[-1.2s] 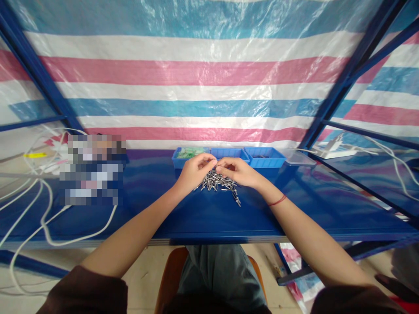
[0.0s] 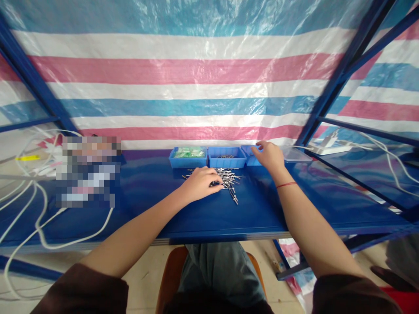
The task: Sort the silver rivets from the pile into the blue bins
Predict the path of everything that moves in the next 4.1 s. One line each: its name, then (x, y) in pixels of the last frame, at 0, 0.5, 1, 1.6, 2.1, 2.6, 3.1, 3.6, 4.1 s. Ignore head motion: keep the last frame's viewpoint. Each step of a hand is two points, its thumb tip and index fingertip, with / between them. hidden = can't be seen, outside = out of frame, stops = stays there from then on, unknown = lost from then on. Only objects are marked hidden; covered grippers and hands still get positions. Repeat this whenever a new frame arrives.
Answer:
left hand: (223, 186)/(221, 185) (218, 175)/(216, 178) (211, 164)/(211, 167) (211, 163)/(211, 163) (230, 191)/(235, 187) (235, 201)/(232, 198) (234, 196)/(229, 195) (212, 172)/(212, 174) (212, 164)/(211, 161)
right hand: (254, 146)/(255, 146) (237, 156)/(232, 156) (214, 163)/(215, 164) (217, 162)/(214, 164) (254, 139)/(251, 144) (249, 143)/(246, 145) (243, 145)/(240, 148) (221, 165)/(220, 169) (215, 163)/(215, 166)

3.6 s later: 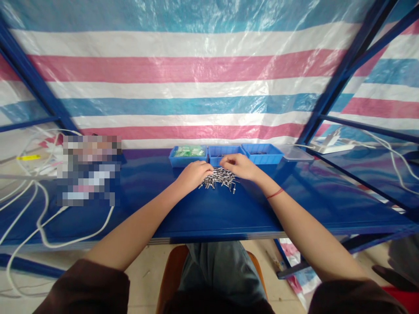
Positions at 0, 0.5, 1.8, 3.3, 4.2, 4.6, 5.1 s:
silver rivet: hidden (214, 160) (239, 140) hidden hidden hidden hidden
silver rivet: hidden hidden hidden (212, 162) (237, 142) hidden hidden
left hand: (212, 171)/(213, 173) (212, 163)/(211, 160) (210, 168)/(213, 167) (211, 161)/(210, 161) (211, 167)/(213, 164) (211, 176)/(212, 177) (210, 163)/(211, 164)
right hand: (221, 165)/(220, 169) (216, 162)/(216, 165) (243, 142)/(242, 143) (215, 165)/(213, 168) (242, 143)/(240, 145) (252, 144)/(251, 142) (214, 165)/(213, 165)

